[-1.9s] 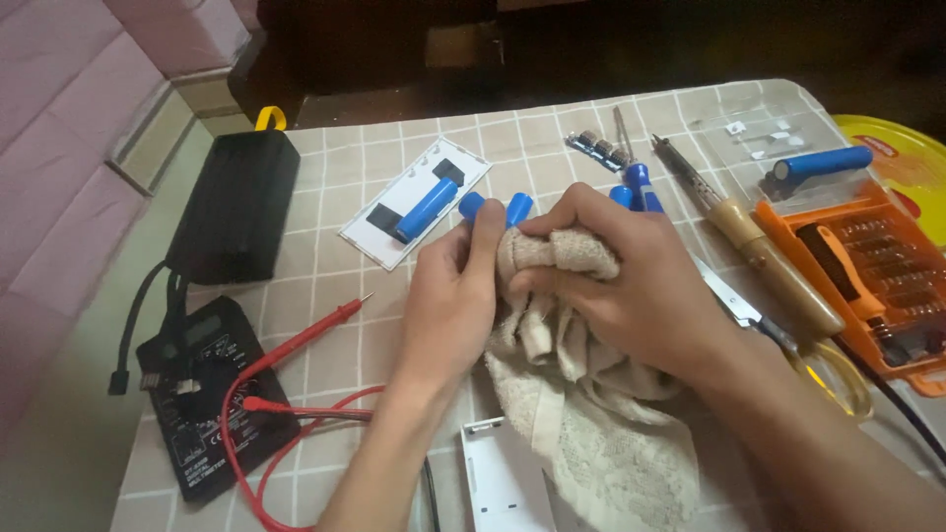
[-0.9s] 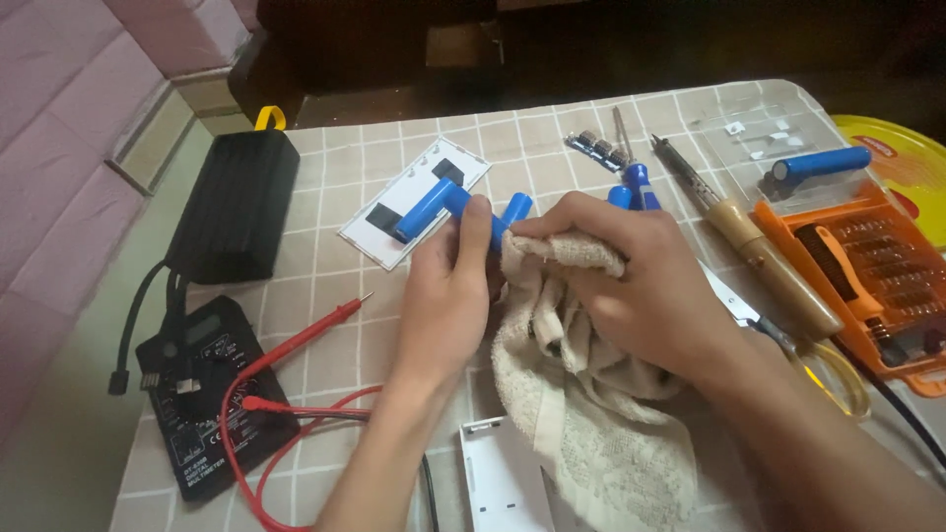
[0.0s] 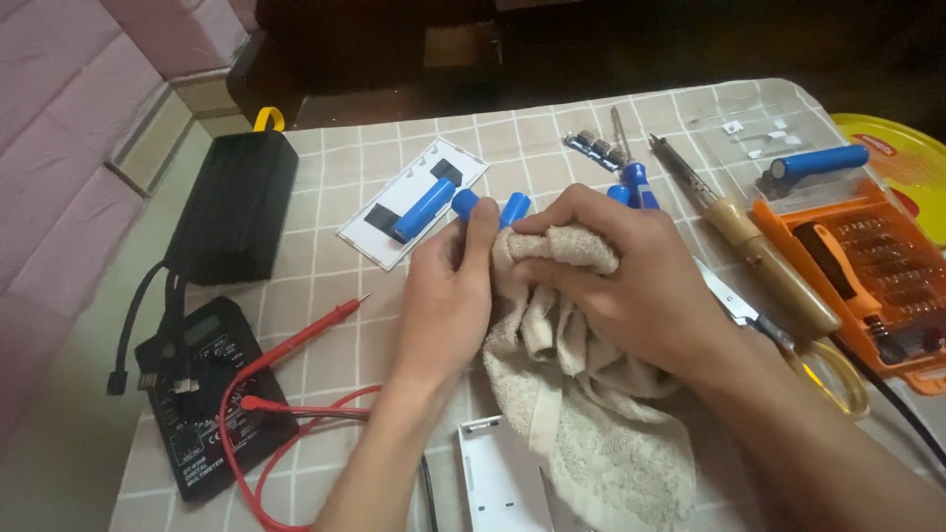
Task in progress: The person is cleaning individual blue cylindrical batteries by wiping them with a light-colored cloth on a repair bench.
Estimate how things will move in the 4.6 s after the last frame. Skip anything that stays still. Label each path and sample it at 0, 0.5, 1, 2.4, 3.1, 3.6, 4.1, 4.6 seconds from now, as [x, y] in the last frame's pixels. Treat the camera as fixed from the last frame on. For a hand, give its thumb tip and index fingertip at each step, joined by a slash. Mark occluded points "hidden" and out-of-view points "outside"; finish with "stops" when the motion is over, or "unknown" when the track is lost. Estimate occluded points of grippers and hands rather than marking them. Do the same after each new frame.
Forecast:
blue cylindrical battery: [473, 211] [477, 209] [485, 218] [487, 218] [477, 223] [486, 227] [499, 226] [513, 225]
left hand: [490, 199]/[483, 268] [498, 203]/[498, 260] [522, 215]/[528, 243] [475, 204]/[473, 278] [499, 212]/[486, 290] [510, 210]/[509, 248] [483, 207]/[491, 260] [498, 206]/[493, 270]
right hand: [520, 267]/[527, 236] [520, 270]/[525, 227] [516, 281]/[533, 242] [511, 280]/[529, 228] [540, 267]/[513, 206] [545, 276]/[528, 216] [522, 272]/[522, 225] [550, 219]/[544, 192]

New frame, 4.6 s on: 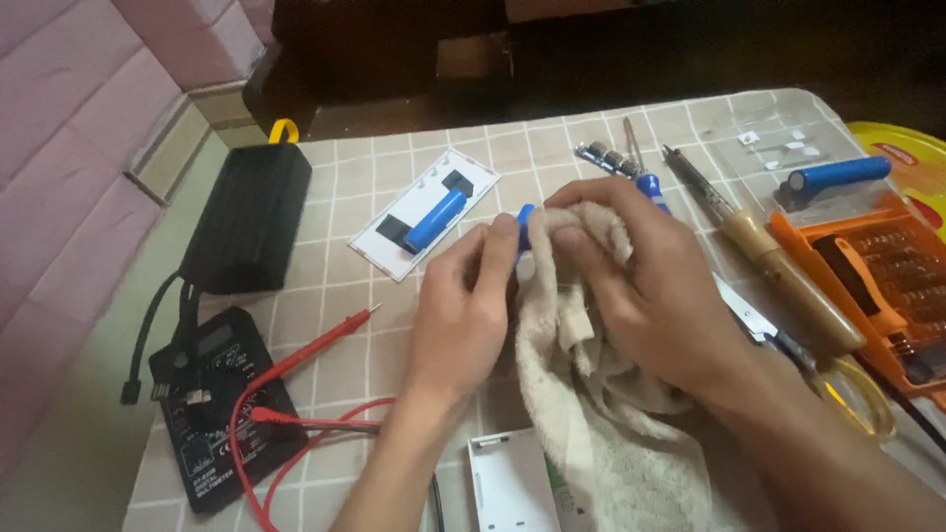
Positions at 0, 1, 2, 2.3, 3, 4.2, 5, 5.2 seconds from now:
blue cylindrical battery: [523, 239] [490, 224] [496, 219] [485, 233] [487, 243] hidden hidden [486, 250]
left hand: [508, 221]/[503, 285] [508, 218]/[504, 290] [513, 220]/[520, 279] [509, 219]/[518, 268] [510, 221]/[492, 294] [507, 222]/[515, 275] [496, 214]/[499, 280] [512, 219]/[483, 286]
right hand: [560, 235]/[554, 207] [526, 297]/[544, 255] [528, 285]/[535, 235] [534, 271]/[552, 232] [533, 277]/[546, 261] [530, 282]/[533, 240] [530, 279]/[536, 237] [522, 291]/[533, 247]

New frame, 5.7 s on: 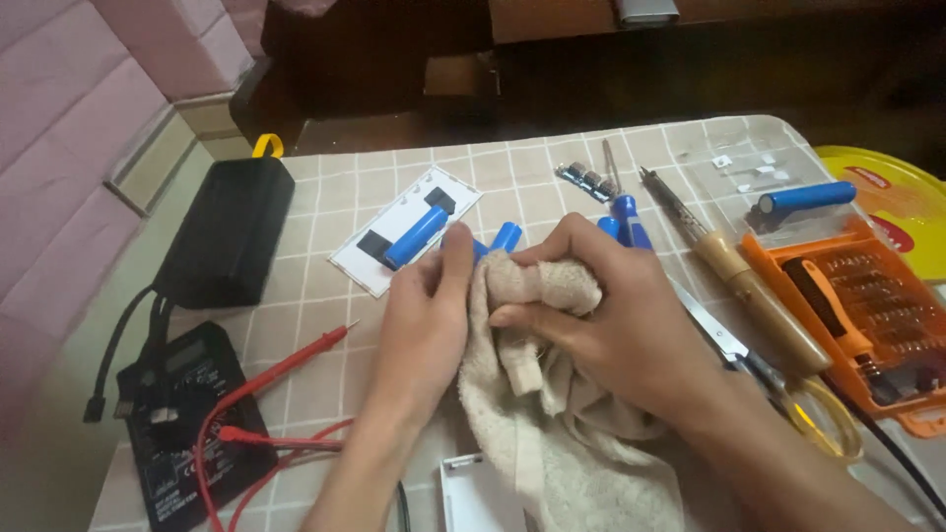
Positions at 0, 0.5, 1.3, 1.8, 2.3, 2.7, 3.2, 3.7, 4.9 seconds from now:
blue cylindrical battery: [477, 251] [450, 248] [466, 246] [456, 245] [468, 259] [483, 283] [486, 254] [483, 276] hidden
left hand: [461, 222]/[478, 295] [471, 230]/[491, 273] [493, 236]/[496, 290] [478, 228]/[489, 284] [499, 243]/[476, 308] [479, 252]/[449, 313] [489, 257]/[488, 267] [475, 233]/[463, 317] [447, 238]/[471, 260]
right hand: [500, 322]/[531, 274] [503, 312]/[521, 275] [500, 312]/[522, 268] [517, 291]/[517, 276] [513, 306]/[532, 288] [499, 320]/[500, 274] [527, 301]/[506, 249] [512, 314]/[491, 258] [515, 294]/[488, 243]

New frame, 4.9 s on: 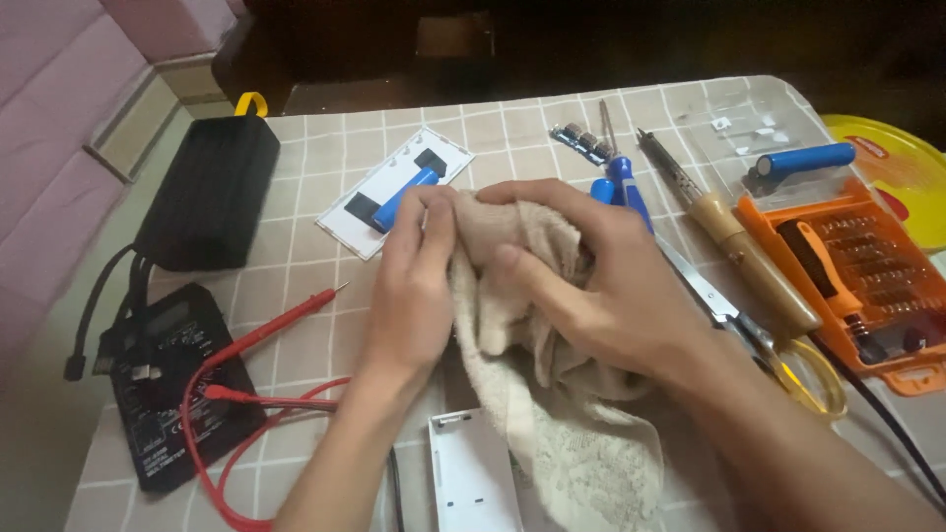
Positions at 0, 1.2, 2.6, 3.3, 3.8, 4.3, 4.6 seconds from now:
beige cloth: [550, 364] [538, 368] [540, 376] stops
blue cylindrical battery: hidden hidden hidden hidden [460, 222] [436, 226] hidden
left hand: [437, 199]/[461, 224] [432, 203]/[472, 233] [481, 213]/[495, 260] [466, 210]/[493, 241] [443, 202]/[495, 239] [472, 208]/[482, 226] [474, 213]/[482, 236]
right hand: [506, 258]/[479, 205] [494, 267]/[494, 215] [500, 256]/[507, 223] [490, 247]/[511, 224] [485, 291]/[470, 252] [483, 265]/[489, 216] [480, 266]/[500, 216]

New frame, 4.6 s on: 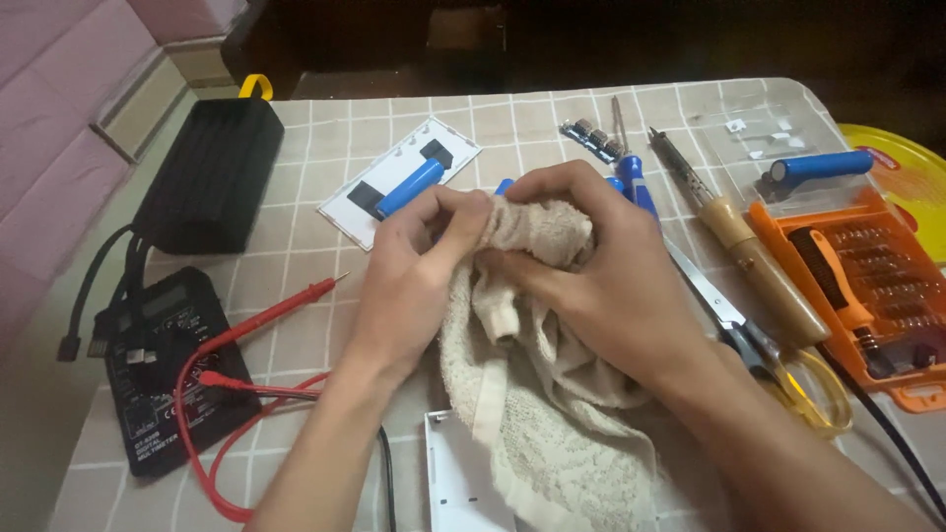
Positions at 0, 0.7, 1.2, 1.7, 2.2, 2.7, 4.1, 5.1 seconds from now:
blue cylindrical battery: hidden hidden hidden hidden [484, 200] hidden [449, 197] [460, 192]
left hand: [484, 201]/[491, 226] [471, 216]/[484, 221] [468, 188]/[483, 212] [475, 194]/[491, 211] [492, 202]/[495, 233] [489, 205]/[482, 253] [476, 183]/[488, 237] [485, 193]/[495, 236]
right hand: [488, 256]/[510, 205] [502, 246]/[512, 203] [499, 249]/[538, 221] [514, 256]/[502, 204] [541, 247]/[525, 202] [517, 257]/[514, 210] [503, 246]/[532, 210] [492, 255]/[525, 233]

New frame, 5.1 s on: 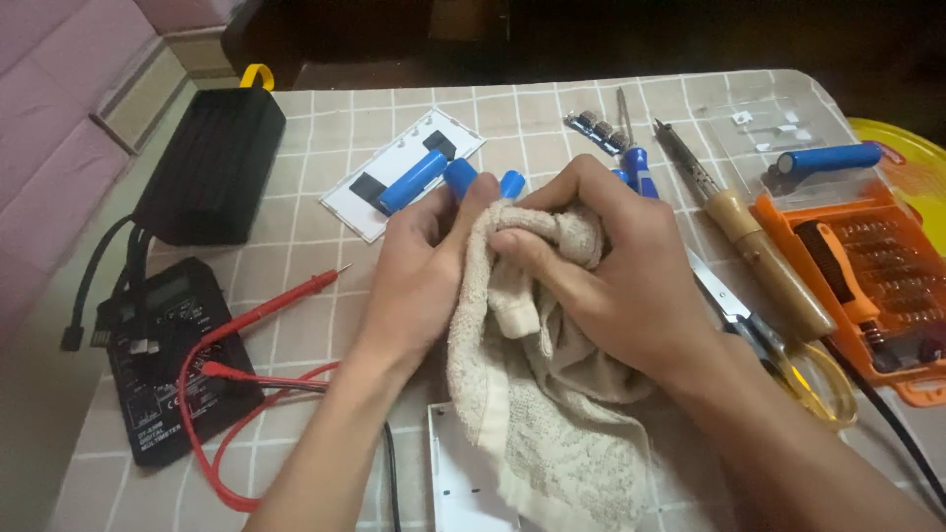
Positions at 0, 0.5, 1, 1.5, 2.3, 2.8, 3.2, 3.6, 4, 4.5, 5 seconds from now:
beige cloth: [542, 364] [568, 352] [555, 352] [550, 343] [551, 306] [549, 326] [552, 320] [545, 323] [542, 319] [534, 338] [532, 337]
blue cylindrical battery: [464, 180] [487, 197] [481, 249] [471, 244] [466, 217] [462, 208] [470, 205] [468, 209] [454, 216] [456, 211] [441, 217]
left hand: [490, 181]/[500, 225] [493, 183]/[491, 225] [535, 213]/[530, 205] [529, 205]/[529, 259] [509, 182]/[530, 213] [496, 174]/[516, 156] [510, 175]/[530, 193] [511, 183]/[530, 186] [490, 180]/[517, 191] [456, 217]/[485, 183] [471, 181]/[493, 202]
right hand: [497, 244]/[530, 221] [546, 183]/[569, 200] [538, 197]/[555, 206] [538, 186]/[549, 192] [540, 181]/[534, 176] [531, 209]/[532, 193] [531, 205]/[556, 212] [529, 202]/[565, 224] [523, 199]/[544, 184] [509, 236]/[509, 198] [512, 237]/[512, 199]

